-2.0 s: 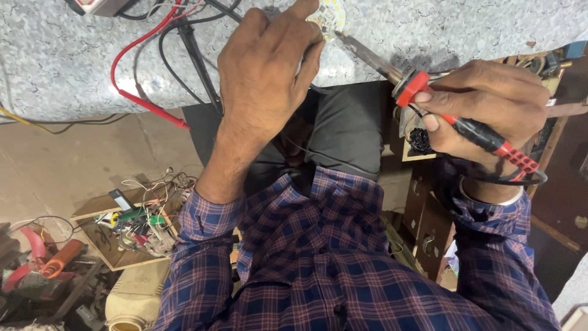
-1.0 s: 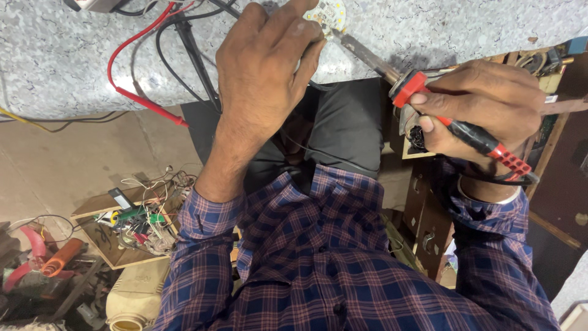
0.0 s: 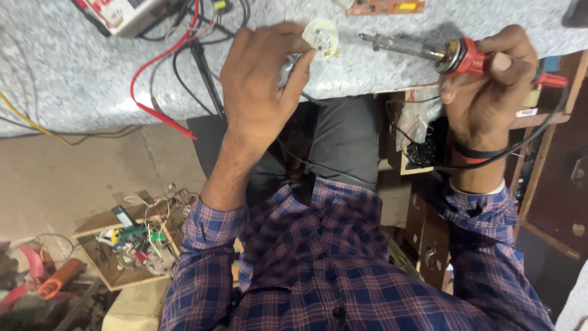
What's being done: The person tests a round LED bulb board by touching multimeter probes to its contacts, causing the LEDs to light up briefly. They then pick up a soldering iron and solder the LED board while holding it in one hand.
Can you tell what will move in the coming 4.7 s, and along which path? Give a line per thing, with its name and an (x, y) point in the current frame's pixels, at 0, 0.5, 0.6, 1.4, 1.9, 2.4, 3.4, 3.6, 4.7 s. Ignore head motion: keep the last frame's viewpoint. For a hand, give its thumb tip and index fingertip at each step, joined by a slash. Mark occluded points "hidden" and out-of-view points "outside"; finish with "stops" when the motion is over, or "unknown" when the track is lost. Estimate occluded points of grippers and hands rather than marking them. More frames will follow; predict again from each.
red and black soldering iron: (464, 57) (482, 46) (472, 57) (426, 91) (422, 92) (422, 90) (498, 40) (499, 32) outside
round white LED board: (321, 37) (319, 37) (318, 37) (322, 39) (322, 39) (322, 39) (321, 37) (321, 37) outside
left hand: (306, 54)/(296, 49) (304, 50)/(291, 37) (309, 53)/(299, 34) (317, 62)/(314, 33) (316, 61)/(313, 32) (316, 60)/(314, 31) (314, 62)/(308, 12) (314, 57)/(309, 8) outside
right hand: (505, 51)/(482, 58) (522, 35)/(496, 58) (508, 49)/(487, 59) (414, 102)/(426, 83) (415, 103)/(426, 84) (414, 103)/(426, 82) (517, 48)/(512, 42) (523, 32)/(514, 33) outside

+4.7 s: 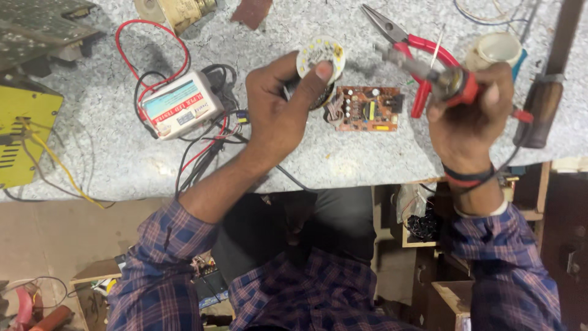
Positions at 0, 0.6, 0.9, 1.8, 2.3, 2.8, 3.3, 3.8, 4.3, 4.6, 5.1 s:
red and black soldering iron: (457, 85) (444, 116) (438, 119) (434, 128) (439, 129) (435, 129) (435, 131) (436, 129) (437, 128) (442, 128) (437, 131)
round white LED board: (321, 61) (327, 69) (328, 69) (329, 72) (328, 71) (330, 72) (329, 71) (331, 72) stops
left hand: (324, 69)/(330, 72) (334, 78)/(340, 77) (333, 80)/(339, 77) (335, 81)/(341, 88) (335, 81)/(339, 89) (339, 81)/(340, 88) (336, 81)/(341, 88) (338, 81)/(342, 85) (338, 81)/(341, 90) stops
right hand: (504, 78)/(476, 84) (464, 142)/(465, 115) (454, 144)/(457, 116) (436, 150)/(445, 125) (439, 153)/(448, 129) (437, 152)/(446, 129) (438, 154)/(448, 131) (438, 153)/(449, 127) stops

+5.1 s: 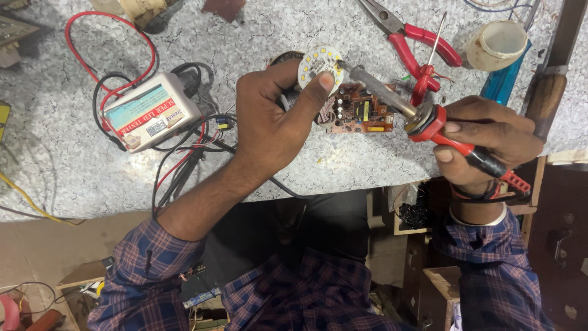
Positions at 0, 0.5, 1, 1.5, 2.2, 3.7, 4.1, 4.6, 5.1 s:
red and black soldering iron: (433, 127) (436, 129) (434, 129) (435, 131) (439, 127) (439, 124) (434, 128) (433, 128) (447, 96)
round white LED board: (321, 70) (320, 68) (321, 70) (321, 69) (320, 70) (320, 70) (321, 70) (320, 72) (307, 61)
left hand: (328, 79)/(332, 86) (329, 77)/(331, 85) (330, 79)/(331, 91) (329, 79)/(332, 89) (327, 78)/(328, 92) (328, 79)/(329, 88) (329, 80)/(332, 82) (331, 76)/(324, 90) (300, 62)/(297, 80)
right hand: (437, 151)/(449, 124) (439, 157)/(449, 128) (435, 156)/(444, 130) (436, 157)/(447, 132) (439, 153)/(450, 127) (442, 146)/(452, 122) (437, 152)/(444, 128) (438, 148)/(448, 130) (476, 111)/(469, 93)

